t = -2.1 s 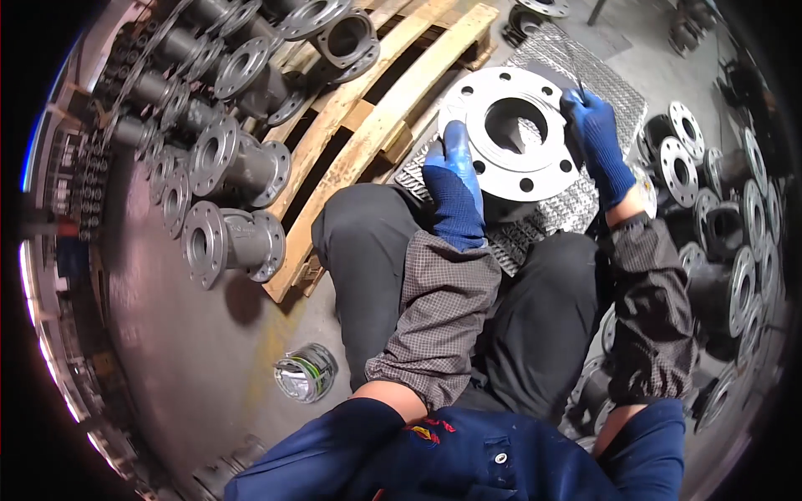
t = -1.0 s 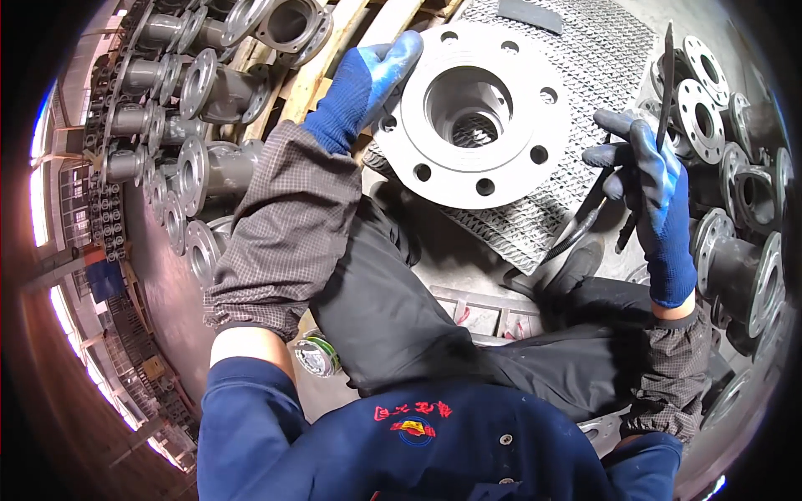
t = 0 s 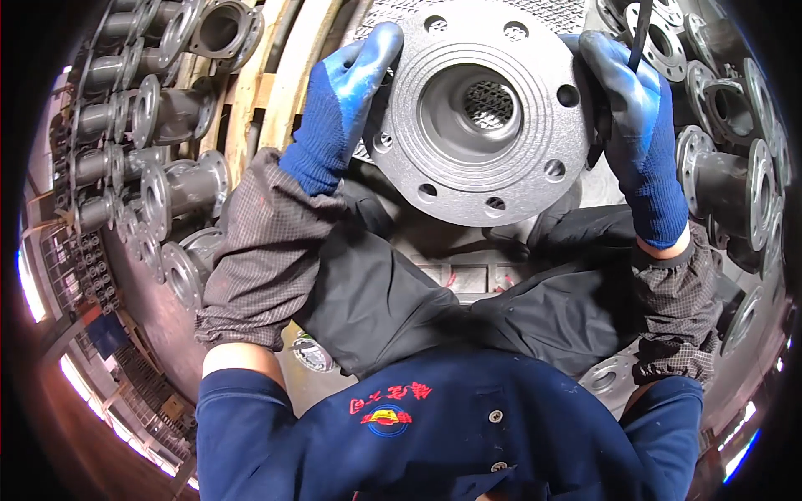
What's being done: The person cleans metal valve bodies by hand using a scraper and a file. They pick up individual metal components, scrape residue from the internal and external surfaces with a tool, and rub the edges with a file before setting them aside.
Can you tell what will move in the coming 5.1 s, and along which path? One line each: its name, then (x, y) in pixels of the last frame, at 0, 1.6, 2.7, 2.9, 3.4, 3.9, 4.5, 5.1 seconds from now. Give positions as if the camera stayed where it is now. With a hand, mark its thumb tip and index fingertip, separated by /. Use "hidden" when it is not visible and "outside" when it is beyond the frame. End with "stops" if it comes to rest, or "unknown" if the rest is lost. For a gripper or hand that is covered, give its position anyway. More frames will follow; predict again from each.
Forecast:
grey flanged metal valve body: (482, 113) (384, 126) (401, 109) (389, 111) (406, 84) (414, 77) (389, 120) (412, 122)
long thin dark metal scraper: (635, 56) (517, 113) (523, 91) (518, 100) (533, 79) (544, 100) (541, 112) (528, 255)
left hand: (392, 40)/(397, 45) (320, 163)/(299, 126) (321, 104)/(323, 69) (303, 113)/(317, 83) (319, 88)/(332, 44) (358, 76)/(316, 24) (289, 91)/(286, 48) (309, 103)/(320, 58)
right hand: (595, 71)/(578, 37) (492, 126)/(476, 120) (503, 96)/(495, 87) (505, 114)/(493, 104) (519, 81)/(505, 87) (524, 99)/(513, 97) (518, 100)/(495, 116) (512, 264)/(494, 231)

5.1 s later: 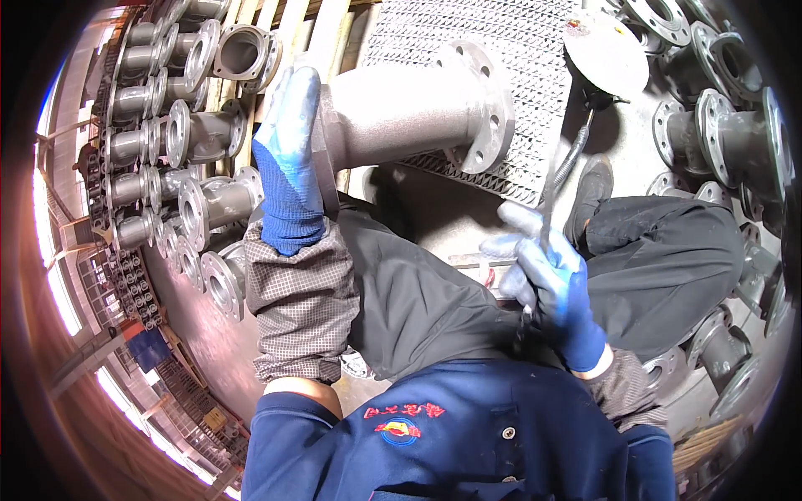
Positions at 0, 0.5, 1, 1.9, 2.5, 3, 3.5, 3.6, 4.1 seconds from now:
grey flanged metal valve body: (411, 115) (406, 118) (411, 118) (415, 114) (411, 117) (408, 114) (415, 136) (410, 141) (384, 131)
long thin dark metal scraper: (545, 232) (549, 132) (474, 114) (474, 89) (461, 97) (559, 110) (523, 140) (523, 133) (516, 90)
left hand: (316, 112)/(317, 70) (326, 111)/(329, 83) (332, 110)/(323, 70) (332, 105)/(323, 62) (332, 106)/(335, 68) (349, 117)/(305, 71) (350, 113)/(335, 61) (327, 111)/(323, 61) (276, 92)/(291, 65)
right hand: (529, 242)/(508, 211) (543, 137)/(525, 113) (485, 152)/(476, 106) (485, 127)/(474, 93) (482, 125)/(471, 90) (551, 103)/(552, 79) (524, 132)/(515, 117) (521, 129)/(513, 111) (509, 91)/(496, 71)

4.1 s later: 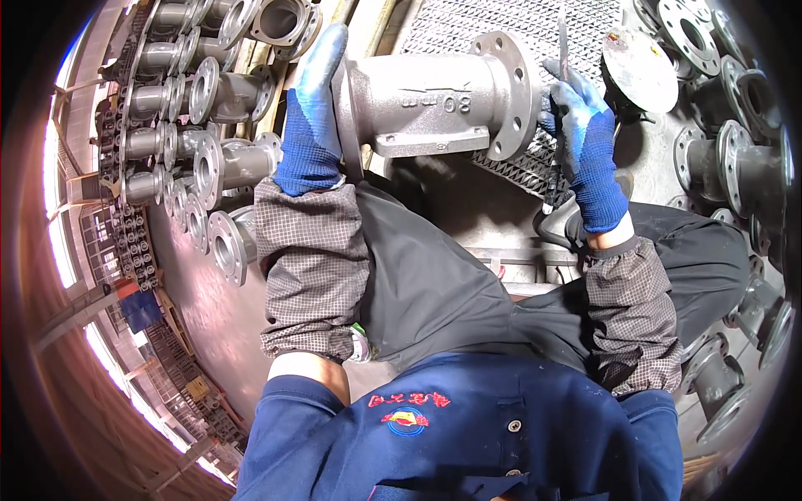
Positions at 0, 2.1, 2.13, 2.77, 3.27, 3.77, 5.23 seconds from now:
grey flanged metal valve body: (432, 103) (481, 117) (480, 114) (448, 135) (454, 110) (511, 97) (465, 91)
long thin dark metal scraper: (563, 88) (589, 46) (592, 44) (561, 48) (582, 64) (631, 86) (580, 65)
left hand: (331, 44)/(346, 24) (494, 144)/(500, 76) (474, 105)/(464, 47) (382, 110)/(382, 112) (449, 56)/(464, 3) (430, 66)/(437, 47) (421, 71)/(390, 15)
right hand: (557, 87)/(546, 67) (559, 72)/(542, 45) (563, 72)/(548, 45) (529, 63)/(518, 66) (558, 66)/(539, 43) (600, 105)/(597, 83) (545, 75)/(545, 67)

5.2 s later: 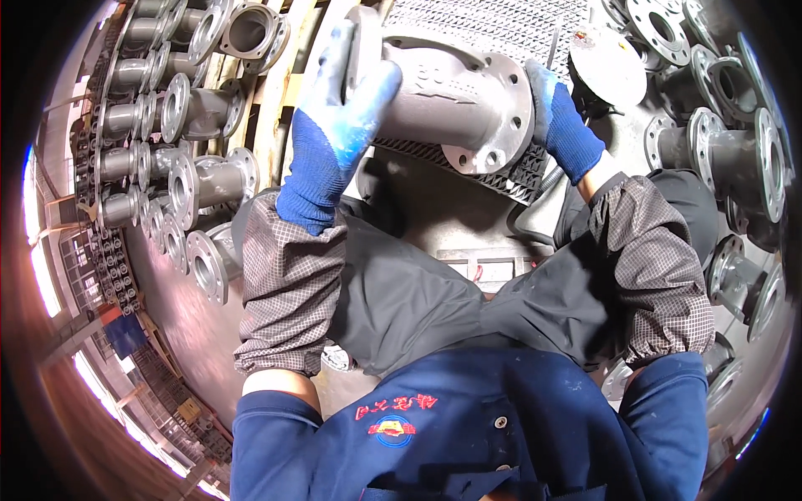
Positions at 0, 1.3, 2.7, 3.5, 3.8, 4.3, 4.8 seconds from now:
grey flanged metal valve body: (436, 98) (411, 121) (432, 136) (427, 103) (428, 108) (418, 81) (422, 132)
long thin dark metal scraper: (550, 65) (551, 108) (571, 107) (589, 70) (602, 51) (512, 26) (517, 61)
left hand: (393, 82)/(363, 27) (313, 88)/(315, 68) (398, 84)/(347, 50) (361, 87)/(375, 43) (350, 99)/(363, 54) (348, 39)/(361, 29) (331, 126)/(331, 97)
right hand: (515, 77)/(516, 69) (529, 127)/(523, 90) (547, 99)/(530, 117) (560, 77)/(541, 49) (561, 41)/(530, 24) (487, 42)/(478, 2) (480, 73)/(457, 41)

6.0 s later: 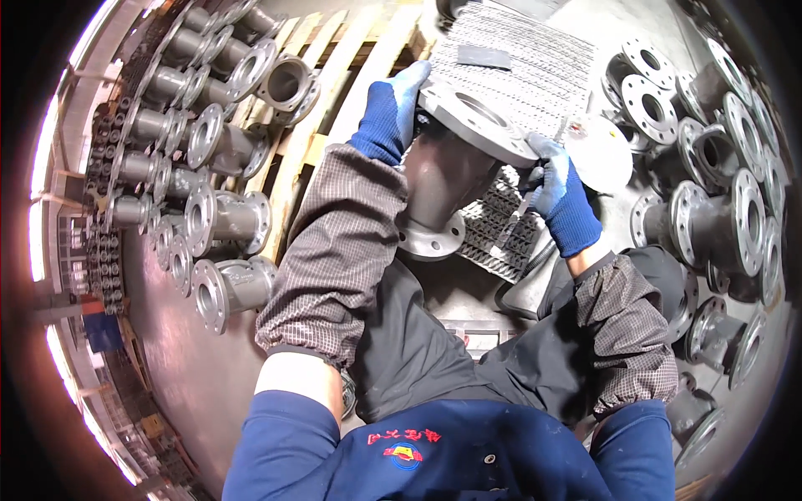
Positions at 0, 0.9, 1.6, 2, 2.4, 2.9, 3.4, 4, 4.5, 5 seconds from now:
grey flanged metal valve body: (454, 163) (296, 200) (244, 226) (258, 234) (269, 229) (261, 230) stops
grey flanged metal valve body: (718, 224) (718, 224) (718, 224) (718, 224) (718, 224) (718, 224) (711, 215) (644, 239) (468, 179) (445, 173)
long thin dark metal scraper: (533, 185) (402, 144) (331, 141) (539, 273) (675, 447) (743, 299) (737, 266) (738, 241) (560, 165) (548, 153)
left hand: (425, 61)/(441, 77) (280, 163)/(297, 160) (275, 233)/(256, 212) (260, 220)/(239, 201) (272, 167)/(263, 158) (709, 158)/(694, 133) (730, 163)/(715, 154) (619, 183)/(615, 203) (405, 161)/(417, 172) (369, 131)/(394, 133)
right hand: (539, 146)/(530, 134) (389, 167)/(381, 160) (310, 158)/(314, 161) (531, 257)/(482, 231) (716, 427)/(711, 392) (779, 302)/(774, 276) (748, 251)/(739, 247) (715, 232)/(704, 218) (546, 173)/(541, 194) (525, 155)/(510, 165)

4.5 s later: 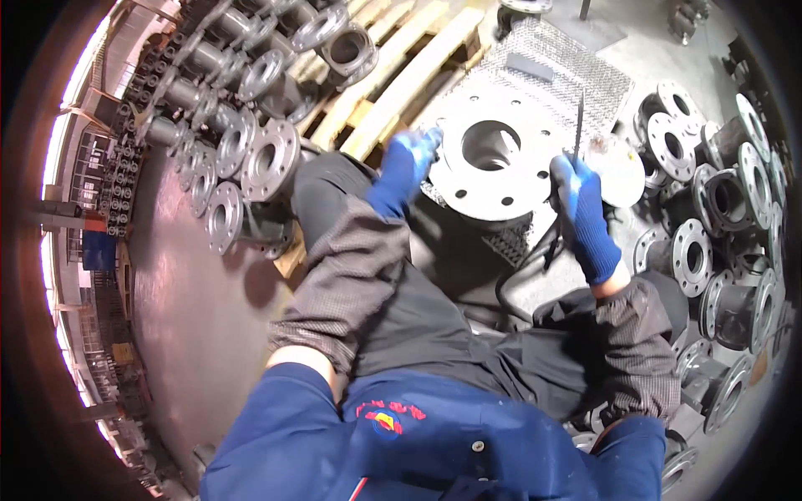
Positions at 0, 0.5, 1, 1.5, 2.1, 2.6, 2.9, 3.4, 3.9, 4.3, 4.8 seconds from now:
grey flanged metal valve body: (494, 157) (474, 145) (536, 172) (522, 179) (481, 166) (478, 163) (477, 160) (491, 148) (474, 159) (470, 187) (473, 179)
long thin dark metal scraper: (576, 153) (567, 137) (619, 137) (629, 137) (546, 114) (599, 173) (563, 191) (567, 193) (552, 211) (525, 281) (526, 272)
left hand: (442, 125)/(450, 138) (417, 93)/(437, 103) (517, 115)/(506, 124) (485, 116)/(487, 120) (498, 208)/(474, 126) (429, 172)/(412, 116) (423, 158)/(409, 113) (460, 129)/(438, 83) (420, 146)/(407, 100) (408, 183)/(410, 125) (414, 181)/(406, 117)
right hand: (564, 157)/(557, 175) (547, 133)/(533, 144) (610, 149)/(600, 128) (604, 147)/(594, 132) (526, 130)/(514, 124) (590, 161)/(575, 168) (541, 199)/(540, 193) (549, 221)/(542, 200) (533, 218)/(531, 217) (524, 260)/(524, 248) (524, 248)/(522, 233)

